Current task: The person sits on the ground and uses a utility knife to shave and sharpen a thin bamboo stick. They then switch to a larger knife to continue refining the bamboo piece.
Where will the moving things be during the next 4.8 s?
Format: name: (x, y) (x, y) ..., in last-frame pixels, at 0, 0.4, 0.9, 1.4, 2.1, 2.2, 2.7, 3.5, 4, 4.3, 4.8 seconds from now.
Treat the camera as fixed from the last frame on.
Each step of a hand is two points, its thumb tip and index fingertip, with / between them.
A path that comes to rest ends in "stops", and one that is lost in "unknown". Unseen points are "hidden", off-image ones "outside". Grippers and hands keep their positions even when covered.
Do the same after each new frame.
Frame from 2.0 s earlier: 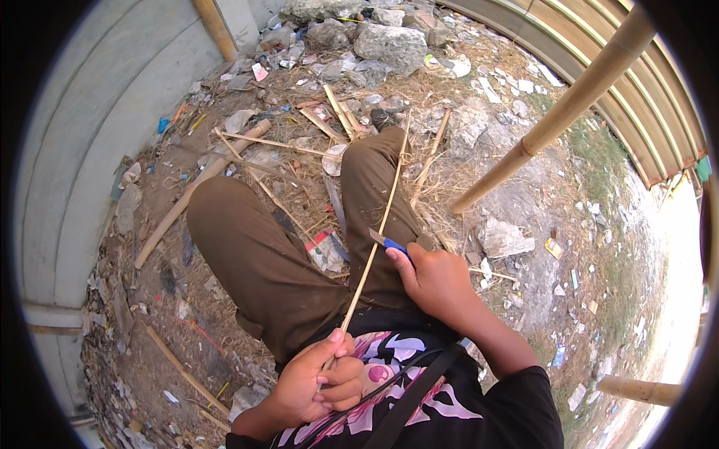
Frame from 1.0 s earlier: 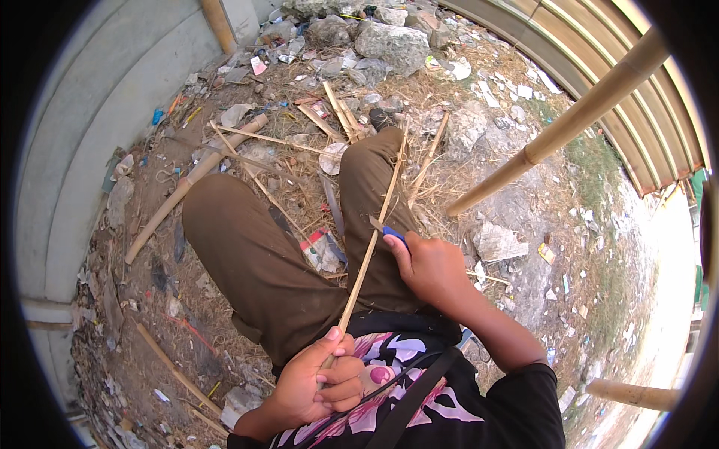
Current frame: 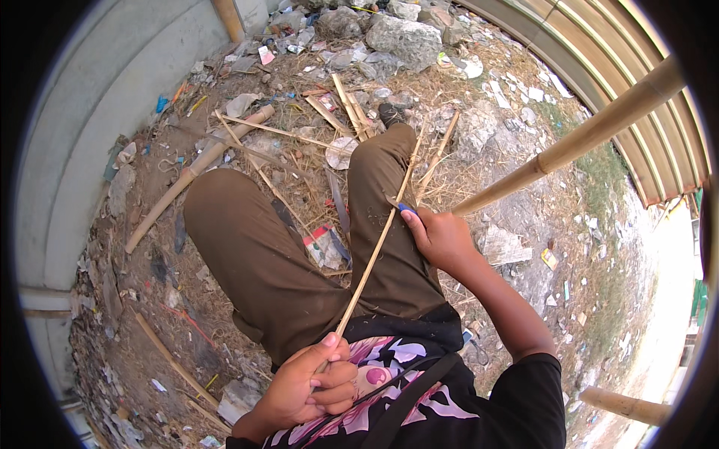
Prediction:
thin bamboo stick: (381, 239) (378, 243) (377, 247) (380, 246) (376, 249) (375, 247) (378, 243) (368, 252) (359, 260) stops
blue utility knife: (408, 210) (405, 200) (414, 182) (360, 329) (381, 273) (379, 272) (376, 281) (406, 219) (394, 225) (398, 221) (414, 211)
left hand: (330, 335)/(332, 362) (318, 342)/(322, 370) (313, 347)/(317, 372) (324, 342)/(330, 369) (321, 344)/(323, 372) (317, 344)/(319, 372) (316, 344)/(318, 371) (293, 356)/(294, 382) (276, 371)/(277, 396) (279, 375)/(279, 400) (280, 377)/(281, 402)
right hand: (405, 217)/(424, 231) (410, 199)/(421, 215) (414, 187)/(423, 206) (357, 343)/(387, 337) (378, 283)/(406, 286) (376, 287)/(404, 291) (376, 285)/(405, 287) (399, 230)/(424, 239) (396, 226)/(423, 237) (399, 224)/(426, 233) (410, 219)/(435, 229)

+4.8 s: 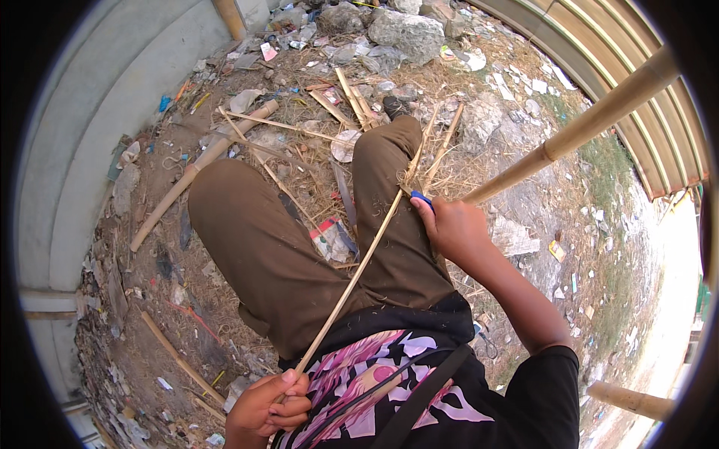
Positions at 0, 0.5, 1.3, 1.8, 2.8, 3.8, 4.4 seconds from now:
thin bamboo stick: (370, 251) (394, 222) stops
blue utility knife: (421, 199) (389, 277) (432, 235) (382, 286) (388, 274) (395, 245) (416, 216)
left hand: (287, 370)/(288, 396) (332, 337)/(336, 366) (326, 326)/(332, 352) (341, 313)/(350, 344) (342, 312)/(351, 339) (340, 318)/(350, 345) (332, 325)/(338, 353)
right hand: (417, 206)/(443, 217) (388, 282)/(420, 285) (423, 249)/(440, 262) (382, 299)/(403, 300) (386, 289)/(413, 295) (394, 260)/(422, 265) (409, 234)/(432, 245)

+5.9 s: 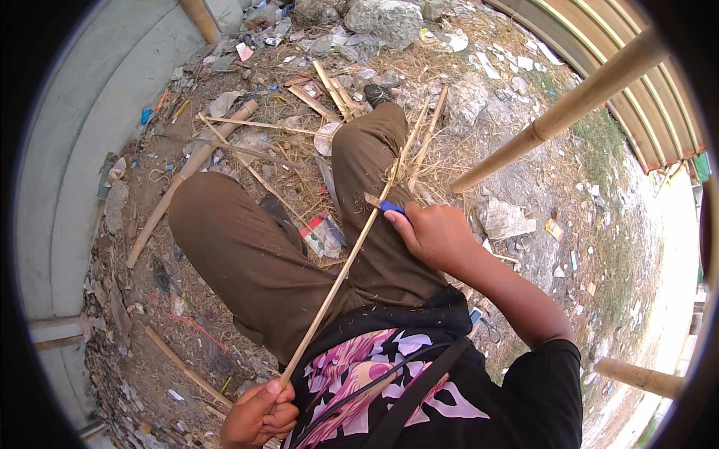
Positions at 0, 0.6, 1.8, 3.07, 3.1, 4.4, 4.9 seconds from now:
thin bamboo stick: (357, 247) hidden (370, 235) (381, 204) (382, 204) (369, 228) (365, 238)
blue utility knife: (392, 208) (405, 202) (402, 200) (382, 255) (376, 273) (390, 221) (404, 192)
right hand: (393, 215)/(420, 224) (399, 217)/(422, 225) (398, 210)/(426, 219) (373, 276)/(408, 279) (373, 283)/(408, 284) (393, 218)/(422, 230) (395, 207)/(422, 219)

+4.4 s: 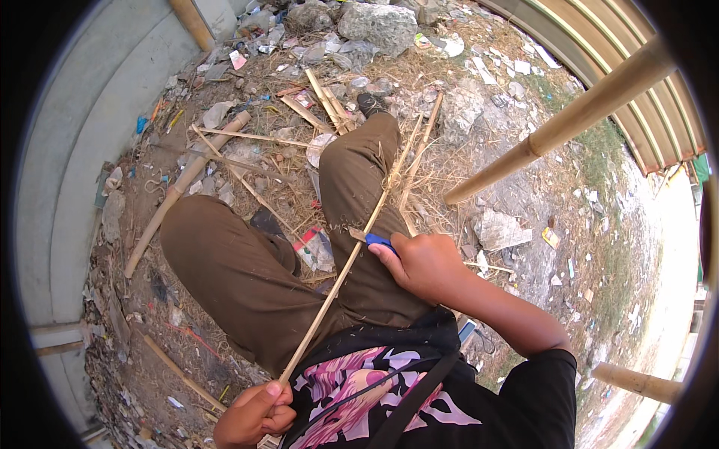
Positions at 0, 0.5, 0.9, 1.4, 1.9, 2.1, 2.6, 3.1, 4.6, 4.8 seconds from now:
thin bamboo stick: (355, 251) (352, 262) (367, 239) (366, 226) (364, 229) (363, 227) (366, 225) (363, 231) (349, 252) (327, 228)
blue utility knife: (379, 241) (394, 211) (380, 281) (366, 333) (375, 300) (372, 296) (389, 254) (382, 275) (394, 206) (433, 186)
left hand: (275, 379)/(282, 406) (269, 393)/(278, 418) (327, 362)/(330, 383) (334, 341)/(346, 350) (338, 338)/(347, 348) (335, 335)/(345, 347) (334, 345)/(341, 357) (308, 352)/(315, 366) (245, 397)/(263, 403) (239, 380)/(268, 401)
right hand: (381, 240)/(411, 249) (383, 228)/(411, 238) (370, 302)/(401, 302) (356, 341)/(390, 333) (367, 319)/(401, 315) (363, 317)/(399, 313) (386, 266)/(417, 270) (379, 282)/(409, 290) (392, 219)/(416, 227) (442, 189)/(432, 204)

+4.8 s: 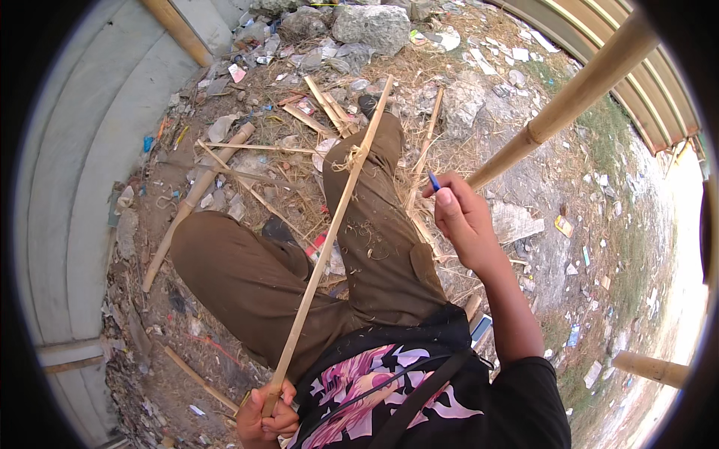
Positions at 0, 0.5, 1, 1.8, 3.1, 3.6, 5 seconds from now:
thin bamboo stick: (333, 232) (246, 173) (239, 136) (240, 112) (182, 119) (199, 114) (204, 118)
blue utility knife: (435, 184) (432, 201) (431, 210) stops
large dark machete: hidden (297, 219) (335, 212) (330, 200) (328, 114) (310, 160) (331, 139)
left hand: (252, 383)/(281, 402) (250, 335)/(254, 293) (235, 182)/(237, 163) (224, 106)/(235, 108) (107, 76)/(132, 110) (93, 91)/(143, 100) (116, 52)/(130, 88)
right hand: (441, 187)/(434, 202) (474, 175)/(463, 187) (355, 253)/(361, 244) (341, 218)/(352, 222) (344, 185)/(354, 200) (330, 201)/(340, 212) (327, 212)/(334, 224)

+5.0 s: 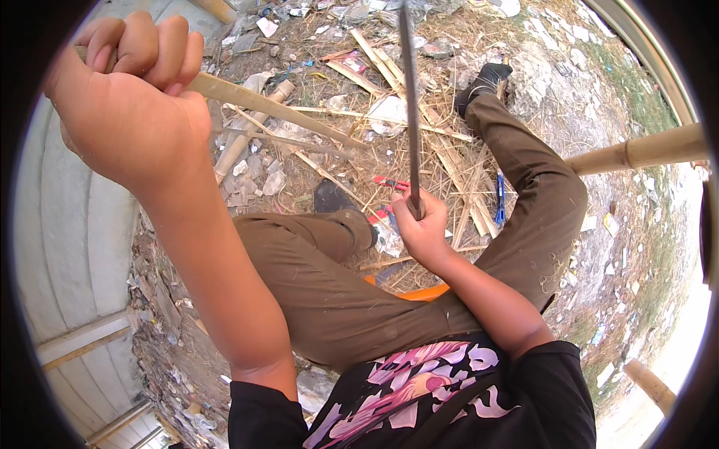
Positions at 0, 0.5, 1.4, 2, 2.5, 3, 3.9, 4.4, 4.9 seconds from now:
thin bamboo stick: (247, 99) (226, 119) (218, 100) (234, 116) (195, 121) (183, 88) (198, 113) (207, 116) (213, 110)
large dark machete: (412, 118) (507, 106) (377, 168) (604, 159) (385, 127) (372, 166) (388, 165) (423, 120) (432, 111)
right hand: (397, 201)/(406, 217) (393, 188)/(401, 204) (384, 204)/(395, 219) (477, 170)/(490, 200) (402, 194)/(409, 205) (386, 218)/(391, 229) (389, 201)/(395, 211) (391, 189)/(397, 202) (393, 185)/(394, 199)

